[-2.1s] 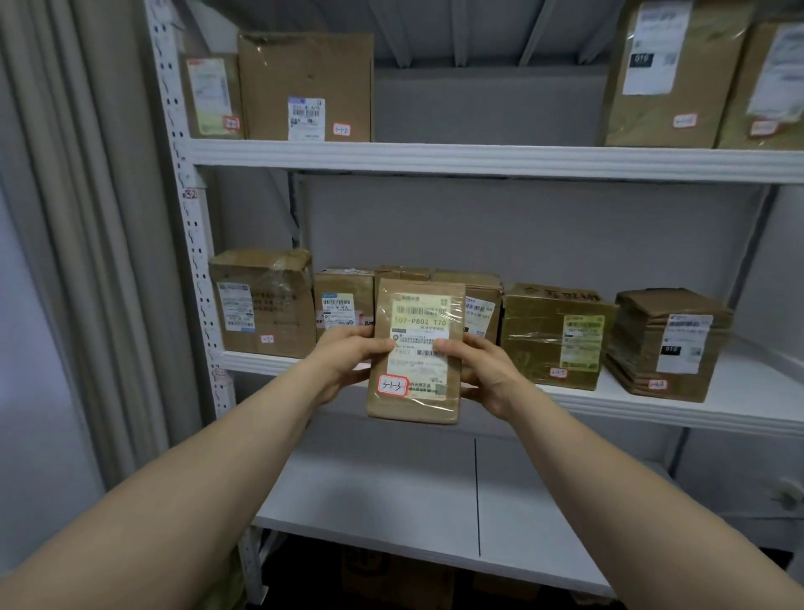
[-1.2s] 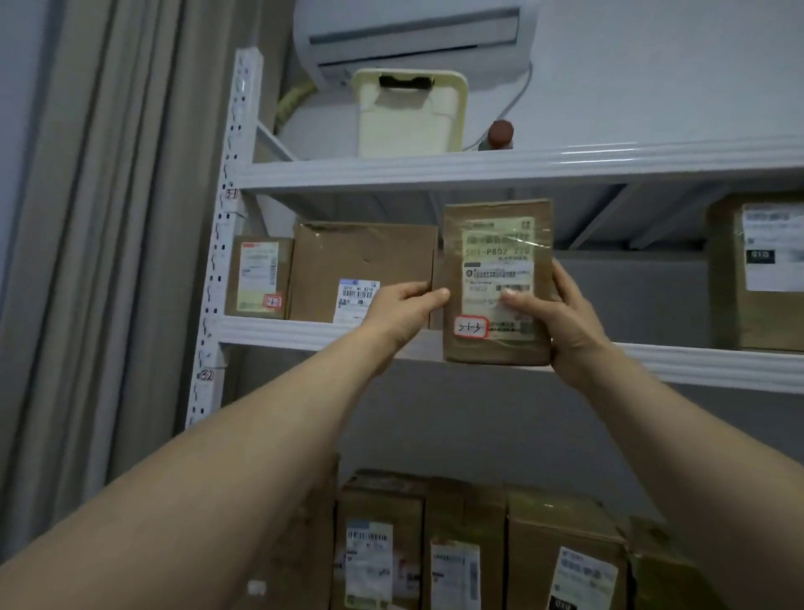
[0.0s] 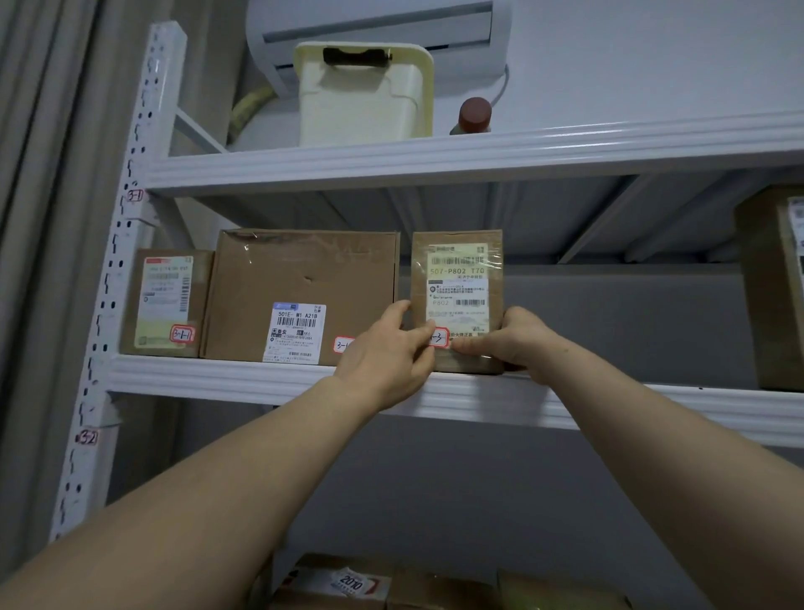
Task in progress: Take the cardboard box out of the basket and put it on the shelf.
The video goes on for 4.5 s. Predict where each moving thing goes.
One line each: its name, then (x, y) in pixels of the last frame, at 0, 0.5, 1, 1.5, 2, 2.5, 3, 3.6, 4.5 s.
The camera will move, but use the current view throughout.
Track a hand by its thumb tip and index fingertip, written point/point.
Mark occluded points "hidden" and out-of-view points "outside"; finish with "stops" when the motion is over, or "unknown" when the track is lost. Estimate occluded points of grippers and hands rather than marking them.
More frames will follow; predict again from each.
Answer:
left hand: (431, 342)/(437, 317) (419, 346)/(419, 336) (100, 506)/(115, 453) unknown
right hand: (451, 349)/(459, 331) (431, 343)/(484, 320) (168, 515)/(167, 440) unknown

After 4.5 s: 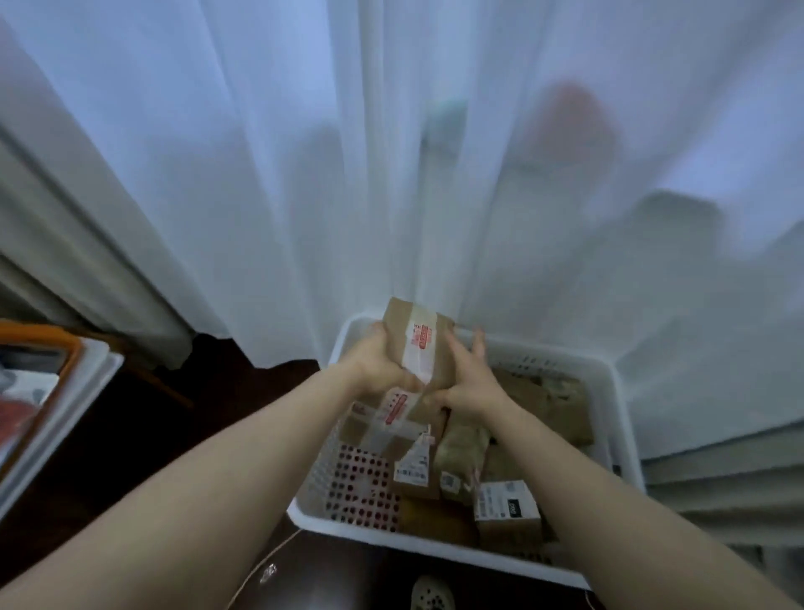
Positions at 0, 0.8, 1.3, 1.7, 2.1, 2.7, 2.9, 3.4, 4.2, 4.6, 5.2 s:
cardboard box with red-printed white tape: (402, 374) (798, 461) outside outside outside hidden hidden hidden hidden hidden outside
left hand: (421, 387)/(395, 337) outside/(686, 440) outside unknown
right hand: (421, 403)/(434, 331) outside unknown

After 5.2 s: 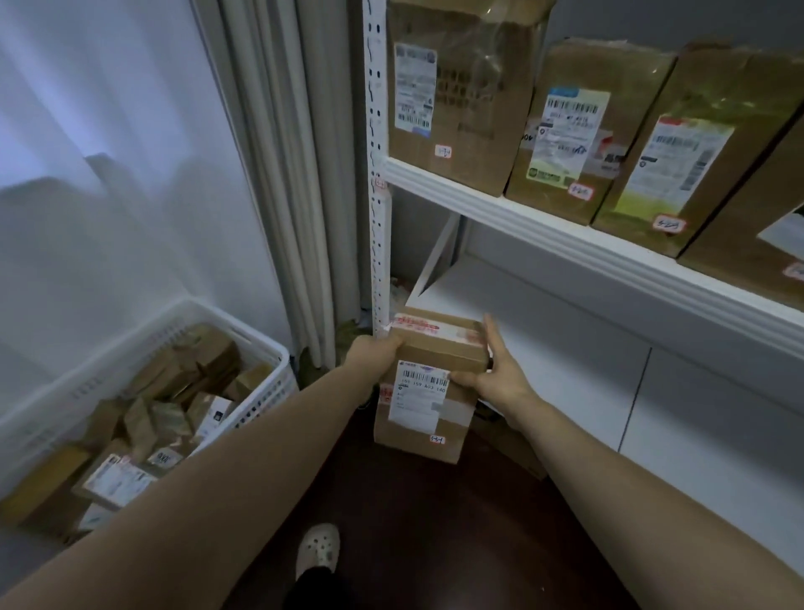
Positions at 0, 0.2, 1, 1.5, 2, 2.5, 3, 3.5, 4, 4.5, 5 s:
cardboard box with red-printed white tape: (430, 384) (410, 341) (418, 294) (420, 299) (422, 297) (421, 293) stops
yellow-taped cardboard box with white label: (116, 478) (116, 478) (116, 478) (116, 478) (116, 478) (116, 478) (116, 478) (116, 478) (116, 478) (119, 478) outside
left hand: (404, 330)/(393, 345) (387, 301)/(391, 315) (397, 296)/(403, 273) (397, 302)/(406, 279) (402, 290)/(415, 274) (399, 294)/(413, 269) (358, 313)/(369, 288) (157, 416)/(149, 400) (61, 479)/(65, 487) (72, 481)/(85, 483) outside
right hand: (448, 374)/(478, 317) (424, 343)/(437, 307) (426, 304)/(436, 281) (418, 312)/(438, 286) (426, 312)/(442, 284) (421, 310)/(444, 280) (391, 319)/(415, 293) (213, 373)/(217, 353) (117, 436)/(111, 433) (110, 452)/(101, 444) (1, 367)/(8, 346)

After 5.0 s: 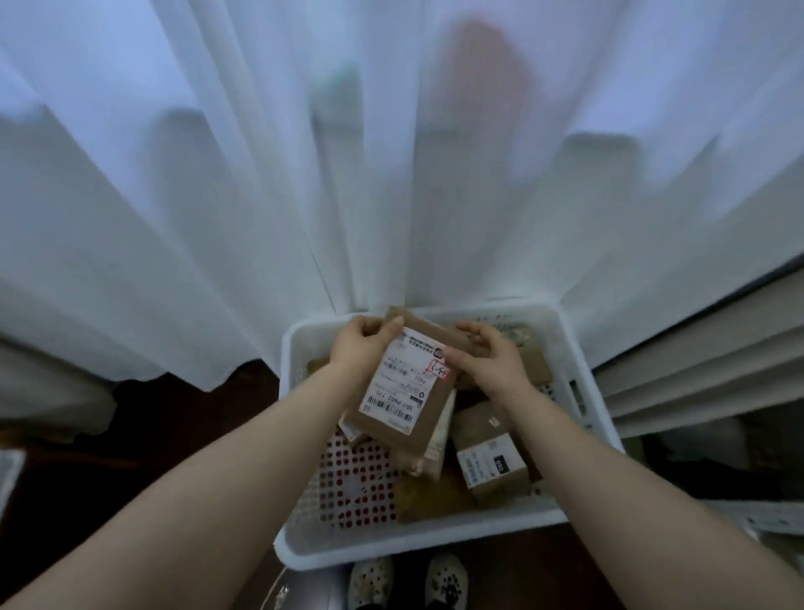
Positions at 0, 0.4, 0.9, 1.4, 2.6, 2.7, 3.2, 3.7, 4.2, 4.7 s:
yellow-taped cardboard box with white label: (404, 381) (503, 334) outside outside hidden hidden hidden hidden hidden hidden
left hand: (402, 317)/(386, 324) (552, 240)/(519, 230) outside outside unknown
right hand: (440, 354)/(452, 325) (576, 337)/(568, 332) outside unknown

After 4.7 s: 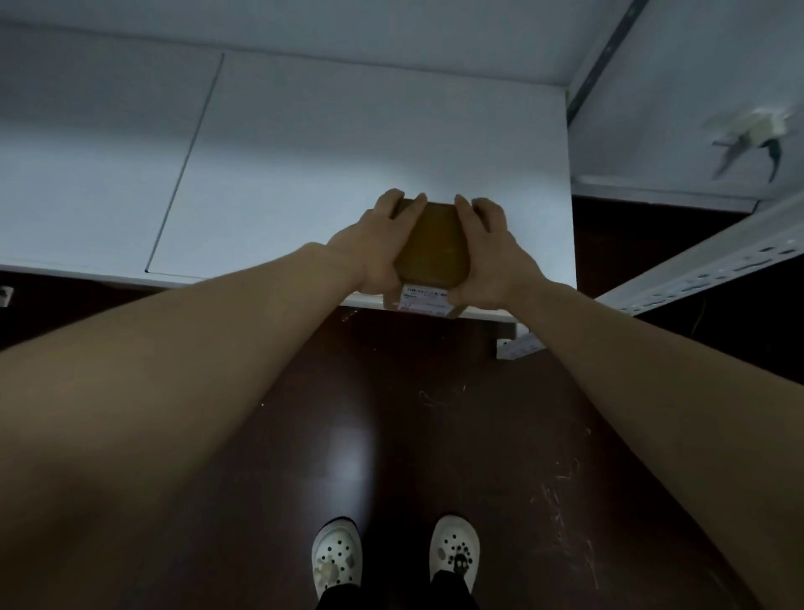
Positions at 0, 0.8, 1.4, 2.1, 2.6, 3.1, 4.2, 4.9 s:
yellow-taped cardboard box with white label: (431, 255) (428, 240) (429, 236) (437, 238) stops
left hand: (401, 299)/(419, 190) (404, 267)/(415, 173) (402, 258)/(413, 170) (137, 390)/(94, 236) unknown
right hand: (445, 298)/(458, 194) (440, 279)/(455, 178) (441, 271)/(454, 173) (221, 364)/(211, 198) unknown

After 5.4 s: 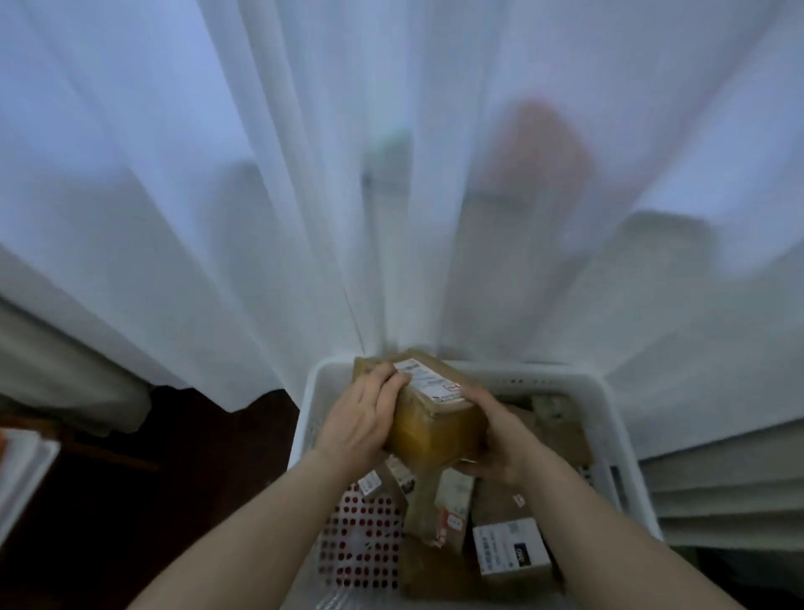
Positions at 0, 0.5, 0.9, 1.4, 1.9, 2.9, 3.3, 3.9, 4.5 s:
yellow-taped cardboard box with 002 sticker: (422, 409) (541, 368) outside outside hidden hidden hidden hidden hidden
left hand: (392, 466)/(398, 378) (531, 337)/(495, 328) outside unknown
right hand: (454, 378)/(452, 406) (593, 439)/(611, 409) outside unknown

